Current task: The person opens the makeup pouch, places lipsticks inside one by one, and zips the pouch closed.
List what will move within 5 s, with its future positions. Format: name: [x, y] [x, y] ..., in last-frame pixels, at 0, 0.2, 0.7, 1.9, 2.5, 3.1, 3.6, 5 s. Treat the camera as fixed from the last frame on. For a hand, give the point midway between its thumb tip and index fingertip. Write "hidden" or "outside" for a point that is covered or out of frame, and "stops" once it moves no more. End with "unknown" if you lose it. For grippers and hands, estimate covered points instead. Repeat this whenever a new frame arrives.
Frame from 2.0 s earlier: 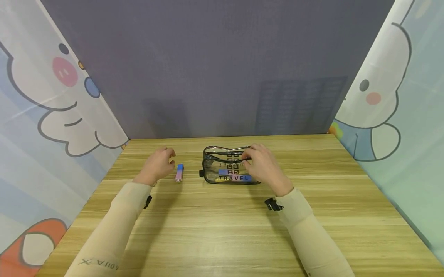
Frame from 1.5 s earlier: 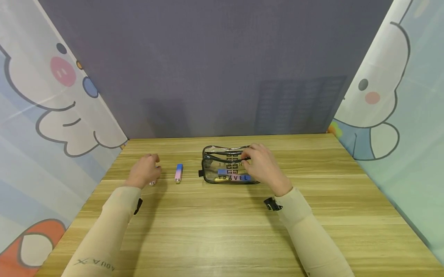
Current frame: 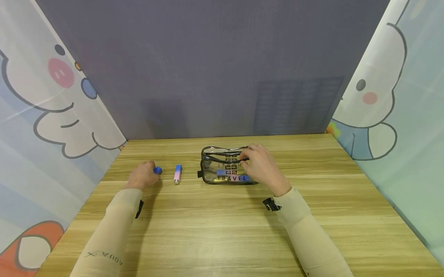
blue and pink lipstick: [156, 172] [158, 171] [162, 170] [175, 167] [180, 160] [186, 157] [191, 154] [216, 147]
left hand: [151, 175] [153, 174] [160, 173] [174, 171] [179, 164] [185, 160] [190, 157] [216, 151]

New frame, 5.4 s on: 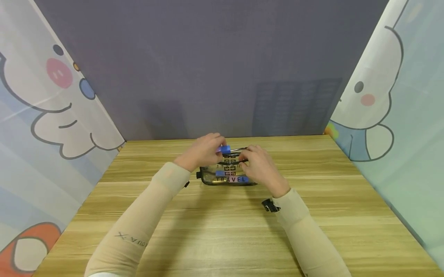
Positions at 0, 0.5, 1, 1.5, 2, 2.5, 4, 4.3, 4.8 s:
blue and pink lipstick: [221, 150] [226, 153] [228, 155] [227, 168] stops
left hand: [221, 153] [226, 155] [228, 156] [224, 154] [215, 152] [202, 150] [178, 167] [175, 171] [178, 173]

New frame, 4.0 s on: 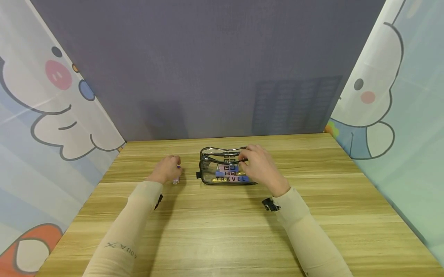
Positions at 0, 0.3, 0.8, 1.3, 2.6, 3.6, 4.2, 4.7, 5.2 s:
blue and pink lipstick: [177, 175] [178, 174] [179, 173] [186, 170] [188, 167] [186, 154] [190, 150] [196, 147] [202, 147]
left hand: [178, 167] [174, 171] [178, 173] [183, 171] [184, 171] [185, 157] [190, 152] [197, 150] [203, 149]

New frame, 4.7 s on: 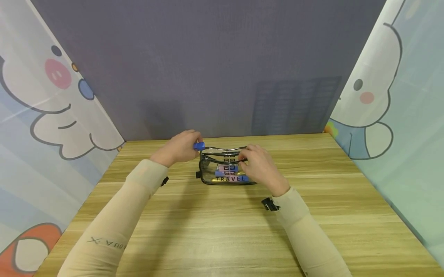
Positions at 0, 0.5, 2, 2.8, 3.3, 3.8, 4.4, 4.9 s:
blue and pink lipstick: [196, 147] [202, 146] [223, 150] hidden hidden hidden hidden hidden
left hand: [197, 149] [203, 149] [225, 152] [228, 154] [226, 158] [227, 164] [234, 166] [241, 165]
right hand: [239, 164] [239, 164] [239, 165] [239, 164] [240, 165] [240, 164] [247, 162] [260, 152]

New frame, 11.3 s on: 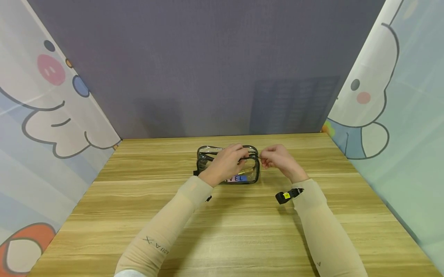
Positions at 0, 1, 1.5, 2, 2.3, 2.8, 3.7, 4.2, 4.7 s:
left hand: [247, 162] [248, 162] [246, 162] [239, 164] [232, 164] stops
right hand: [260, 158] [256, 155] [255, 154] [255, 154] [256, 154] [254, 153] [251, 154] [250, 152] [248, 152]

